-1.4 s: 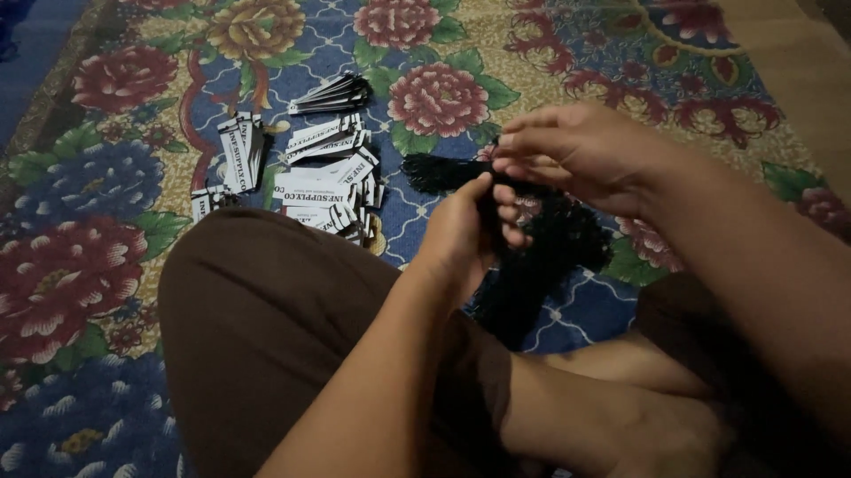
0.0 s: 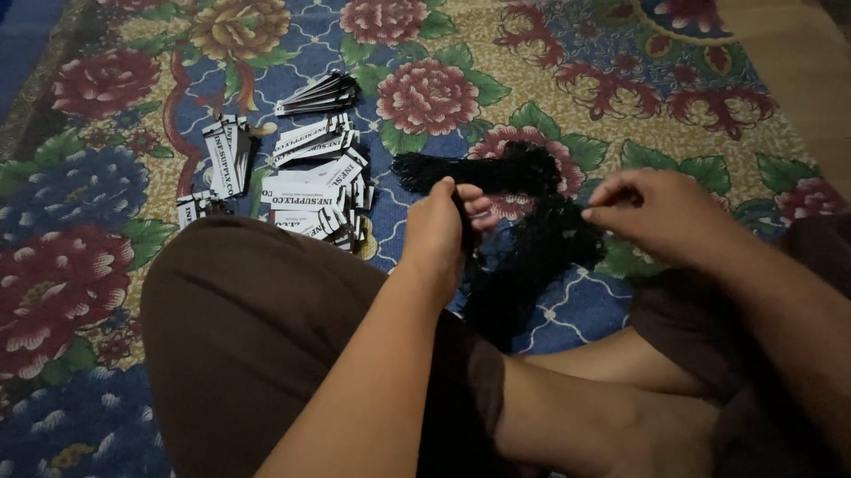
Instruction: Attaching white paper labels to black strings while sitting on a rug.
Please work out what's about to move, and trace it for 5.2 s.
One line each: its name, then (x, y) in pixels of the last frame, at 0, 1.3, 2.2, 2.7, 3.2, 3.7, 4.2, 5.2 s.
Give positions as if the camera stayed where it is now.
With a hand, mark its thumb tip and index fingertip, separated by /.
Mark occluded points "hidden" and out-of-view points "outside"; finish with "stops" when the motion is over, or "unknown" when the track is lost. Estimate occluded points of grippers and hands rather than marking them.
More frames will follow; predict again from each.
small bunch of black strings: (464, 226) (494, 214) (565, 211) (650, 177) (640, 153) (635, 152) (626, 163) (626, 163)
large loose bundle of black strings: (525, 266) (525, 266) (525, 266) (525, 266) (525, 266) (525, 266) (556, 247) (518, 248)
left hand: (444, 182)/(474, 193) (491, 180)/(521, 200) (582, 209)/(588, 230) (633, 210)/(646, 245) (668, 194)/(687, 194) (676, 194)/(653, 230) (548, 219)/(510, 203) (460, 259)/(461, 236)
right hand: (598, 220)/(599, 213) (508, 161)/(507, 171) (572, 155)/(549, 166) (677, 121)/(655, 132) (620, 105)/(619, 113) (646, 115)/(644, 100) (628, 188)/(628, 187) (551, 277)/(547, 213)

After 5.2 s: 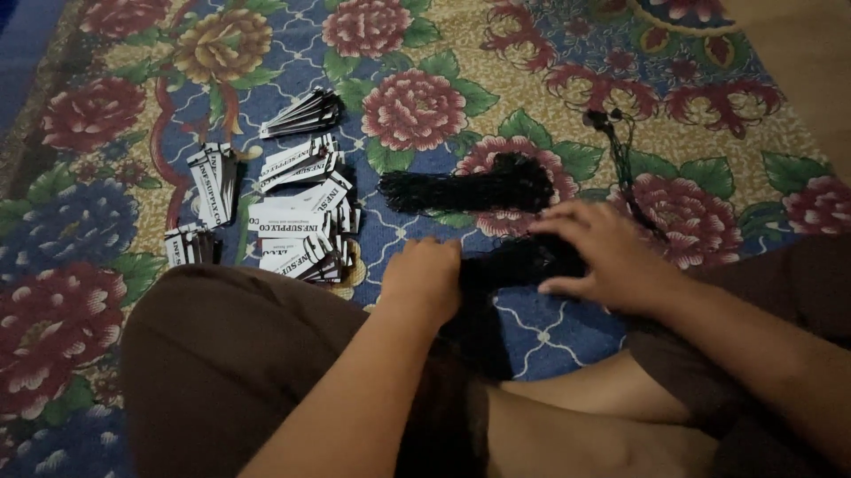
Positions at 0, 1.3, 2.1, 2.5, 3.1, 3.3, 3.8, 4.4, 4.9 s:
large loose bundle of black strings: (508, 266) (499, 285) stops
single black string: hidden (530, 254) (556, 224) (578, 229) hidden hidden hidden hidden hidden
left hand: (447, 282)/(448, 256) (524, 283)/(527, 252) (452, 235)/(451, 237) (452, 243)/(449, 244) (454, 255)/(451, 263) (440, 236)/(443, 241) (434, 250)/(432, 255) (301, 262)/(286, 252) (307, 177)/(300, 171)
right hand: (543, 296)/(536, 229) (525, 273)/(520, 262) (659, 228)/(642, 225) (665, 220)/(650, 218) (660, 223)/(652, 230) (631, 235)/(619, 238) (615, 237)/(598, 230) (597, 251)/(582, 242) (599, 248)/(584, 239)

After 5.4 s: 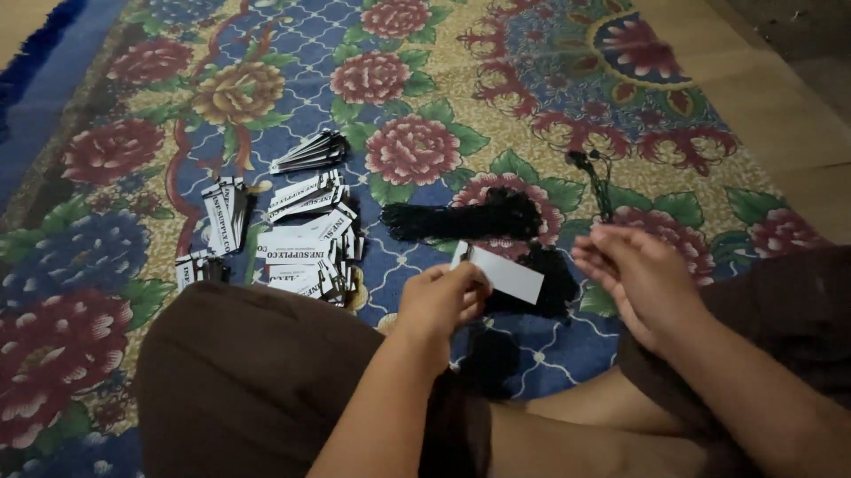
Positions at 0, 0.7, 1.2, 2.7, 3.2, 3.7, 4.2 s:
single black string: hidden (538, 291) (514, 277) (526, 288) (520, 298) (528, 309) (525, 310)
white printed paper label: (500, 272) (532, 279) (514, 273) (528, 261) (530, 263) (543, 273) (537, 278)
left hand: (473, 277)/(477, 274) (504, 309)/(520, 298) (514, 299)/(489, 271) (511, 271)/(504, 261) (526, 276)/(520, 276) (532, 289)/(526, 288) (527, 291)/(524, 286)
right hand: (606, 237)/(592, 233) (585, 230)/(569, 227) (552, 250)/(533, 251) (541, 278)/(541, 267) (550, 278)/(537, 285) (540, 284)/(527, 284) (537, 262)/(525, 258)

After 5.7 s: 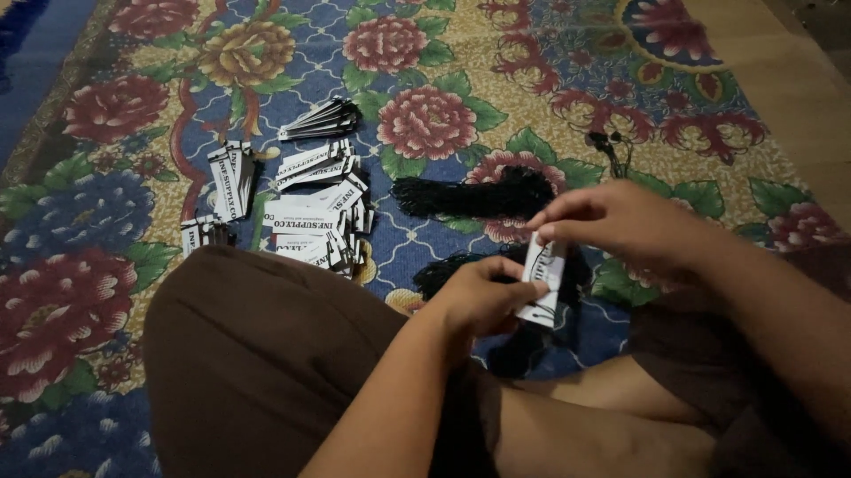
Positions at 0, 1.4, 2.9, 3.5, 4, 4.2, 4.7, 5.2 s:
single black string: (543, 304) (540, 309) (539, 286) (527, 292) (526, 291) (526, 292) (523, 284) (526, 291)
white printed paper label: (543, 278) (546, 290) (544, 257) (535, 258) (536, 265) (535, 261) stops
left hand: (542, 289)/(531, 283) (549, 295)/(542, 282) (537, 274)/(541, 266) (543, 267)/(524, 257) (542, 282)/(534, 272) (539, 272)/(531, 268) (533, 261)/(523, 262) (538, 266)/(529, 267)
right hand: (542, 238)/(534, 238) (537, 262)/(530, 252) (559, 266)/(555, 262) (549, 272)/(543, 263) (538, 268)/(545, 244) (542, 267)/(546, 258) (545, 275)/(544, 271) (542, 276)/(534, 275)

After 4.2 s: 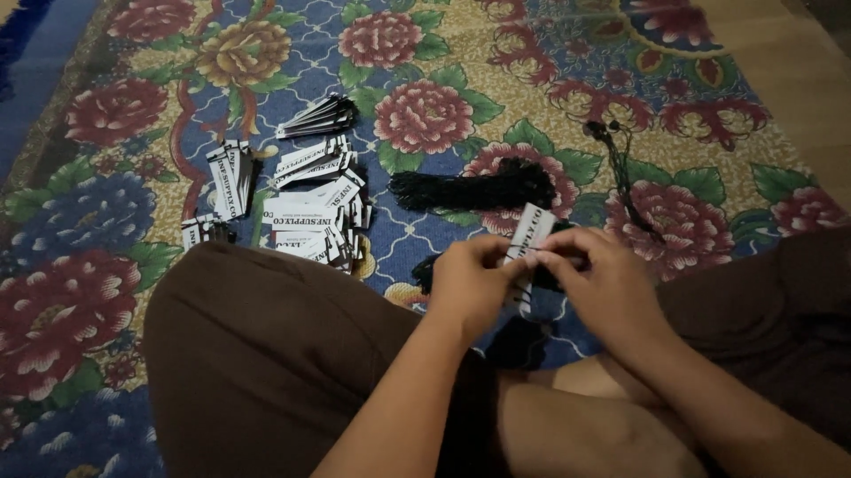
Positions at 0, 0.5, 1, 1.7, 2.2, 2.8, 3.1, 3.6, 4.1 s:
single black string: (523, 287) (520, 279) (522, 286) (693, 232) (692, 226) hidden hidden hidden hidden
white printed paper label: (527, 255) (522, 248) (525, 251) (691, 211) (682, 207) (671, 191) stops
left hand: (535, 267)/(528, 263) (528, 255)/(520, 257) (534, 260)/(526, 262) (519, 261)/(516, 256) (514, 263)/(509, 259) (381, 226)/(381, 225) (326, 250)/(310, 243) (304, 235)/(299, 230) (304, 183)/(277, 164)
right hand: (538, 261)/(542, 253) (541, 270)/(541, 265) (539, 271)/(531, 270) (711, 222)/(738, 242) (704, 224)/(716, 215) (632, 221)/(626, 207) (624, 230)/(615, 214) (618, 232)/(612, 220) (613, 238)/(610, 227)

